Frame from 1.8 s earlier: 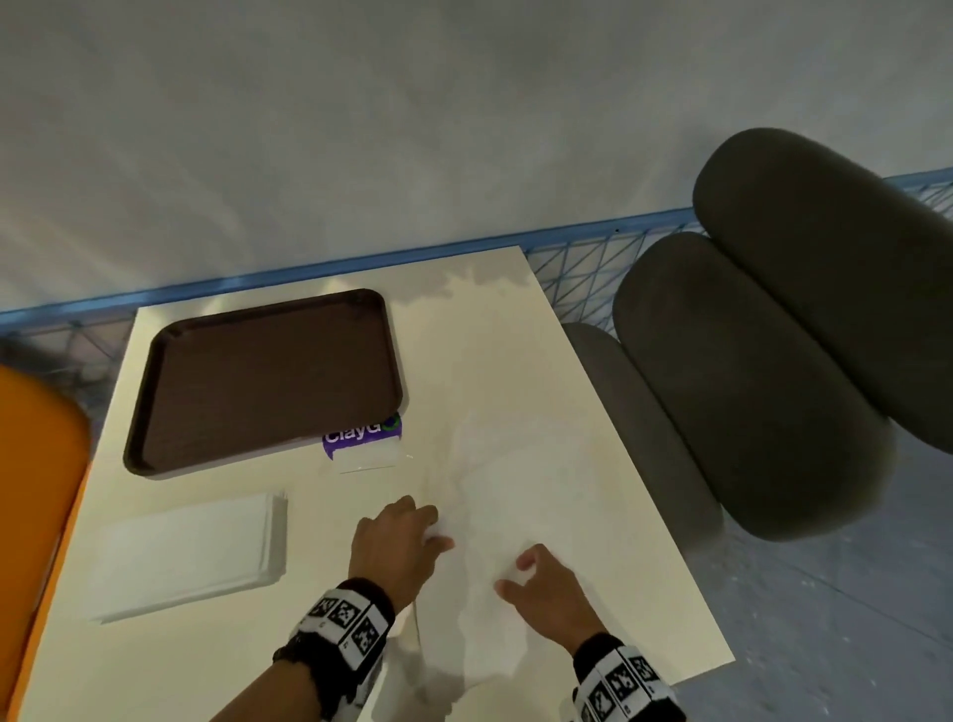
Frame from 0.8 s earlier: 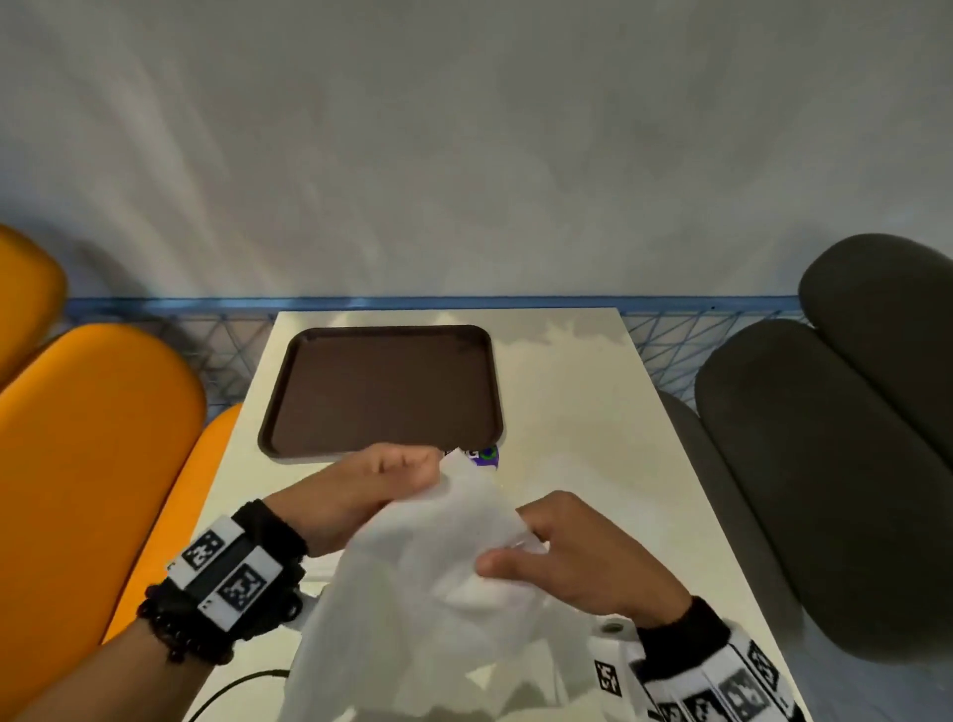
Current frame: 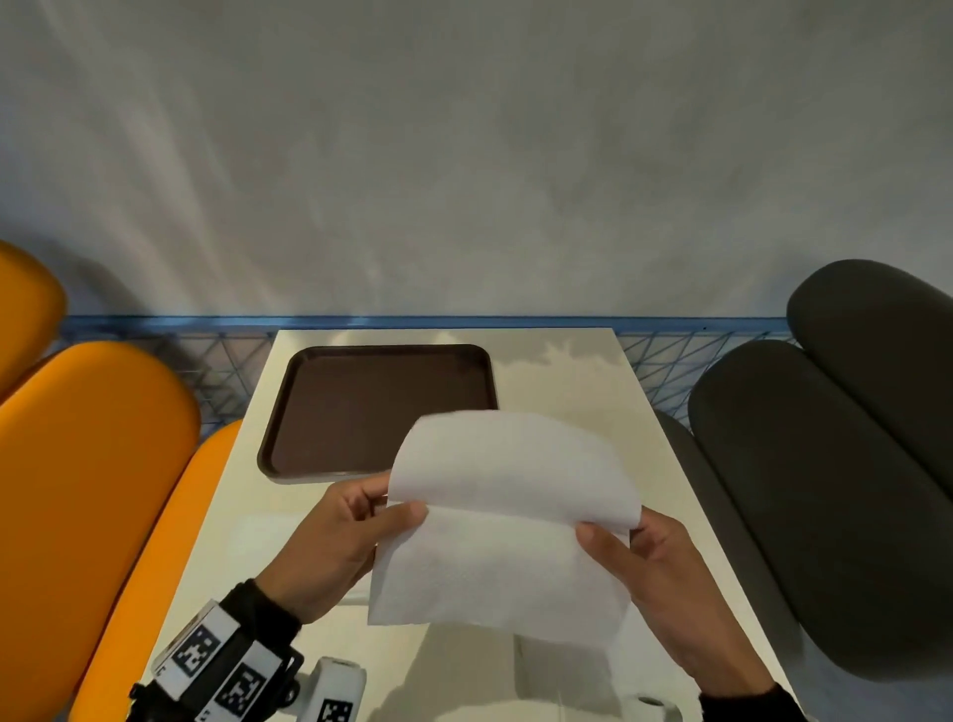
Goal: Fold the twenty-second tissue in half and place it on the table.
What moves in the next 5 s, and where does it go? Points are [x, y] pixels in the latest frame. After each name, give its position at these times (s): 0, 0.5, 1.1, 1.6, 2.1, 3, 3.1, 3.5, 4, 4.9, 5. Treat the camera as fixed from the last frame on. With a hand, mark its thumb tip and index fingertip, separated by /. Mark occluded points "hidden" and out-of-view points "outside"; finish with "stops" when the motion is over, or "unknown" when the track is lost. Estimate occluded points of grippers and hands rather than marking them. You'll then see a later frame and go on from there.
white paper tissue: [503, 521] [443, 553] [409, 600] [328, 632] [242, 580] [280, 536] [291, 541] [316, 534] stops
white paper tissue: hidden hidden hidden hidden hidden hidden hidden hidden [558, 604] [498, 623] [512, 625]
left hand: [429, 512]/[448, 474] [372, 459]/[387, 491] [441, 552]/[450, 532] [377, 629]/[382, 628] [240, 575]/[250, 580] [309, 560]/[313, 523] [313, 569]/[311, 521] [358, 540]/[340, 502] [529, 547]/[509, 526] [509, 559]/[501, 553] [482, 599]/[486, 556]
right hand: [583, 528]/[566, 513] [594, 572]/[569, 584] [426, 554]/[428, 570] [355, 688]/[362, 636] [323, 613]/[339, 623] [314, 571]/[325, 523] [321, 585]/[338, 524] [383, 543]/[396, 517] [577, 647]/[578, 622] [538, 580]/[557, 586] [533, 571]/[541, 572]

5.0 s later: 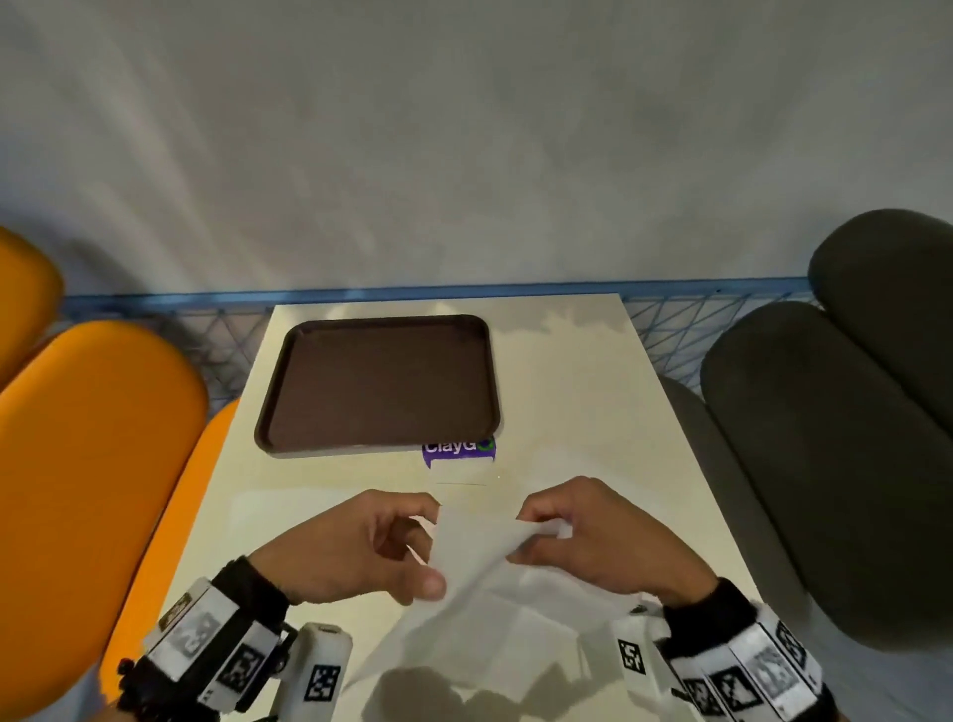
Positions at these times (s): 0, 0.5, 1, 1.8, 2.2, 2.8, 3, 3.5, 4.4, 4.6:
white paper tissue: [484, 603] [506, 589] [435, 548] [398, 577] [365, 588] [400, 579] [349, 612] [300, 622] [287, 520] [290, 525]
left hand: [449, 578]/[460, 533] [446, 545]/[464, 539] [360, 499]/[391, 478] [289, 430]/[325, 484] [389, 554]/[404, 519] [383, 531]/[379, 540] [402, 572]/[404, 577] [256, 565]/[264, 580] [250, 502]/[242, 489] [299, 524]/[308, 492]
right hand: [507, 549]/[517, 549] [517, 506]/[559, 526] [507, 567]/[492, 534] [542, 563]/[536, 592] [386, 560]/[398, 572] [477, 618]/[485, 580] [391, 604]/[409, 621] [351, 636]/[371, 615] [343, 507]/[354, 495] [291, 537]/[295, 495]

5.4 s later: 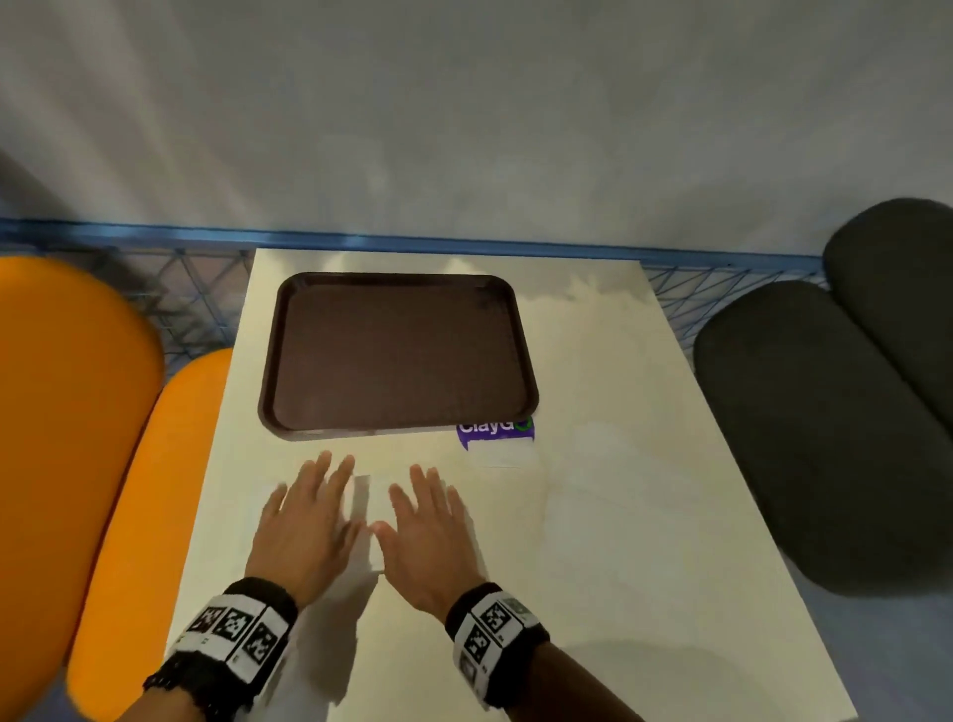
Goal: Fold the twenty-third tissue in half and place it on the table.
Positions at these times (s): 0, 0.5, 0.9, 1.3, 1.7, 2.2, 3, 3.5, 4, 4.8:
white paper tissue: hidden [605, 524] [605, 524] [630, 522] [593, 560] [579, 598] [619, 661] [595, 717] [591, 672] [519, 635]
left hand: [363, 519]/[343, 461] [530, 523]/[528, 526] [595, 492]/[550, 479] [617, 510]/[610, 509] [594, 540]/[578, 509] [539, 565]/[526, 532] [534, 561]/[554, 608] [674, 685]/[641, 608] [624, 645]/[621, 658] [441, 556]/[464, 575]
right hand: [380, 523]/[396, 490] [626, 574]/[624, 546] [636, 597]/[630, 554] [655, 568]/[651, 550] [676, 549]/[636, 556] [662, 588]/[628, 553] [738, 584]/[735, 622] [619, 658]/[664, 677] [662, 701]/[619, 624] [591, 657]/[576, 643]

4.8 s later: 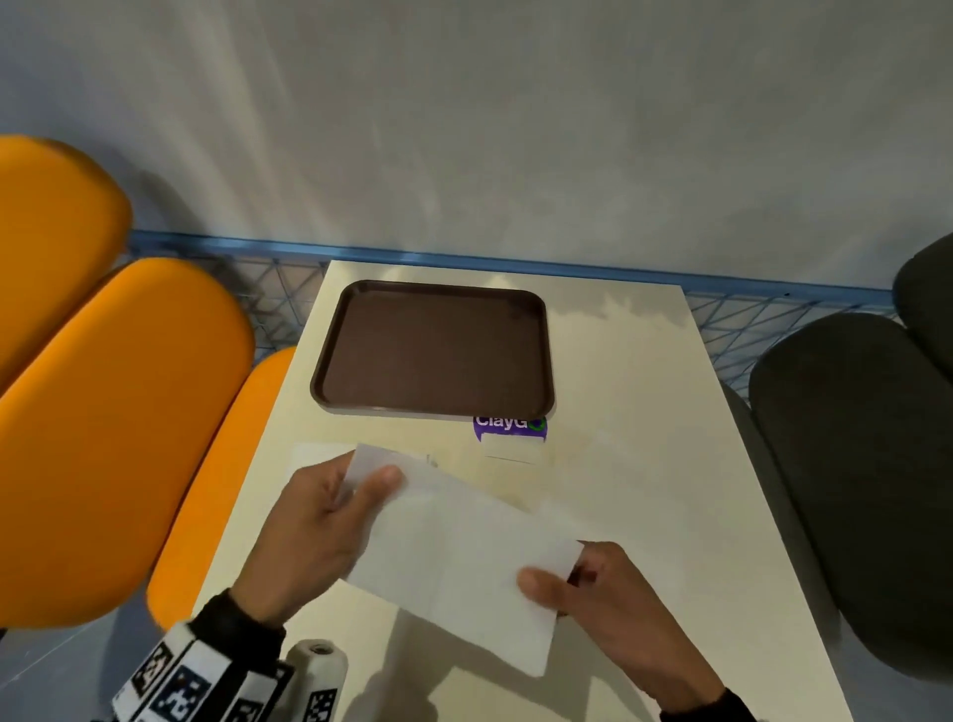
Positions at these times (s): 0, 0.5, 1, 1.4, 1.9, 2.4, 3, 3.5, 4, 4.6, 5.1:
white paper tissue: [459, 555] [355, 564] [341, 465] [339, 467] [353, 472] stops
white paper tissue: hidden hidden hidden hidden hidden [600, 507] [607, 551] [666, 555] [612, 568] [568, 555] [536, 567]
left hand: [396, 469]/[414, 490] [312, 545]/[323, 547] [307, 457]/[289, 475] [302, 461]/[281, 443] [354, 484]/[349, 445] [486, 508]/[484, 496] [557, 581]/[561, 549] [600, 560]/[572, 452] [534, 519]/[551, 499] [469, 508]/[494, 477] [498, 504]/[509, 487]
right hand: [516, 584]/[514, 581] [417, 555]/[415, 557] [402, 471]/[412, 495] [418, 470]/[428, 475] [361, 492]/[402, 455] [560, 505]/[553, 512] [640, 526]/[648, 522] [685, 547]/[713, 544] [700, 581]/[654, 550] [671, 583]/[625, 534] [679, 566]/[651, 564]

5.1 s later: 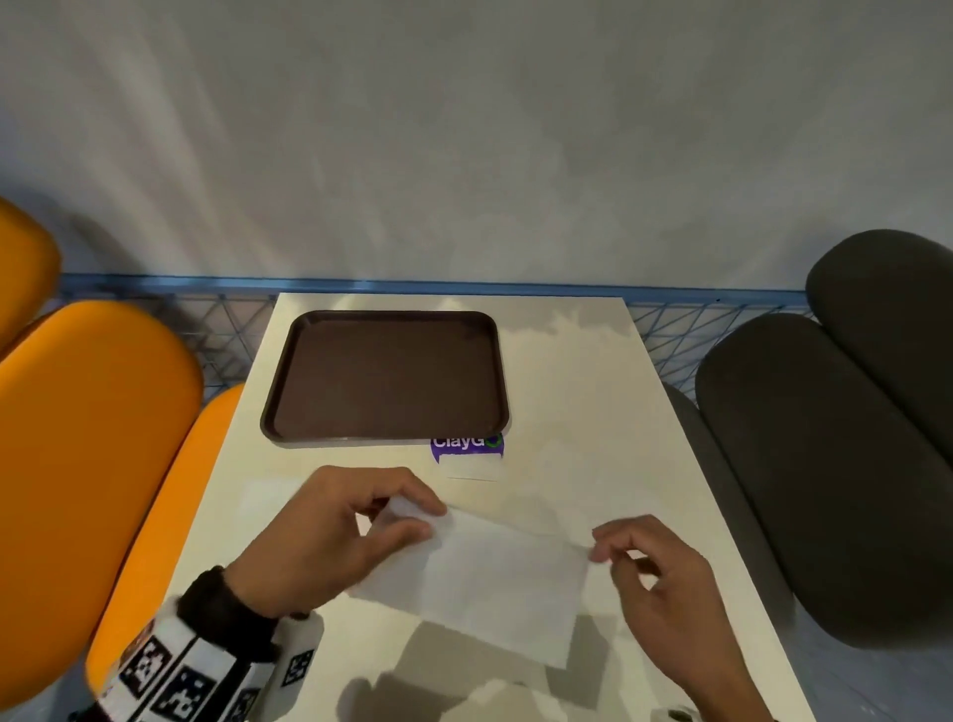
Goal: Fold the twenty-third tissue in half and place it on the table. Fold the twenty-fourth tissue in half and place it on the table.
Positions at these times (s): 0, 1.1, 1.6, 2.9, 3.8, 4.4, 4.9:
white paper tissue: [479, 581] [418, 631] [296, 594] [306, 511] stops
white paper tissue: hidden [577, 532] [577, 532] [577, 532] [577, 532] [593, 540] [593, 508]
left hand: [436, 522]/[448, 504] [455, 574]/[460, 578] [273, 548]/[274, 571] [308, 517]/[307, 479] [487, 533]/[482, 542] [557, 496]/[534, 498] [546, 466]/[535, 396]
right hand: [623, 564]/[593, 565] [454, 636]/[482, 653] [354, 634]/[381, 650] [312, 531]/[346, 492] [569, 572]/[570, 590] [638, 606]/[649, 554] [637, 584]/[645, 567]

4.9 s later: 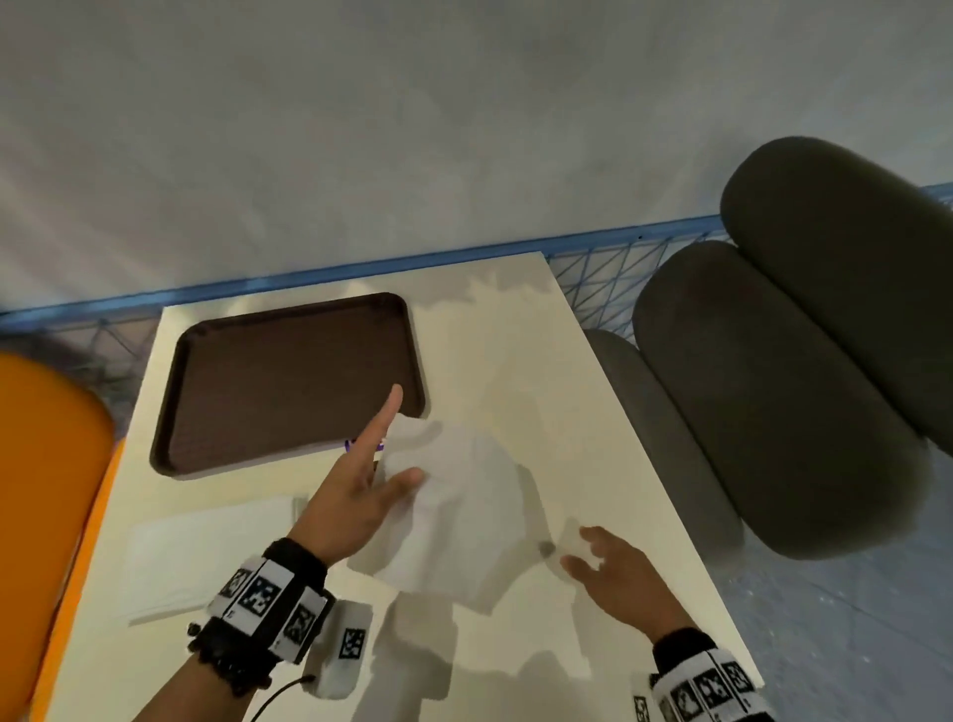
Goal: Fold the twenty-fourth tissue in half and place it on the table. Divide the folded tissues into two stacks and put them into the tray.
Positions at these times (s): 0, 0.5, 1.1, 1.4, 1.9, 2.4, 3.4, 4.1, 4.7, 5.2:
white paper tissue: [454, 514] [244, 606] [258, 606] [190, 674] [226, 707] outside [197, 551] [212, 555] [209, 550] [222, 578]
stack of folded white tissues: [201, 555] [201, 555] [201, 555] [201, 555] [201, 555] [201, 555] [201, 555] [201, 555] [201, 555] [213, 578]
left hand: [425, 466]/[406, 390] [207, 552]/[230, 523] [185, 582]/[187, 574] [233, 624]/[260, 615] [182, 643]/[195, 640] outside/[255, 629] [144, 549]/[128, 569] [206, 546]/[215, 510] [191, 558]/[173, 518] [199, 618]/[201, 561]
right hand: [559, 558]/[573, 535] [374, 532]/[413, 458] [393, 585]/[395, 559] [264, 632]/[278, 644] [405, 661]/[416, 647] [271, 700]/[338, 704] [271, 525]/[279, 543] [212, 555]/[245, 518] [219, 492]/[248, 471] [196, 573]/[249, 510]

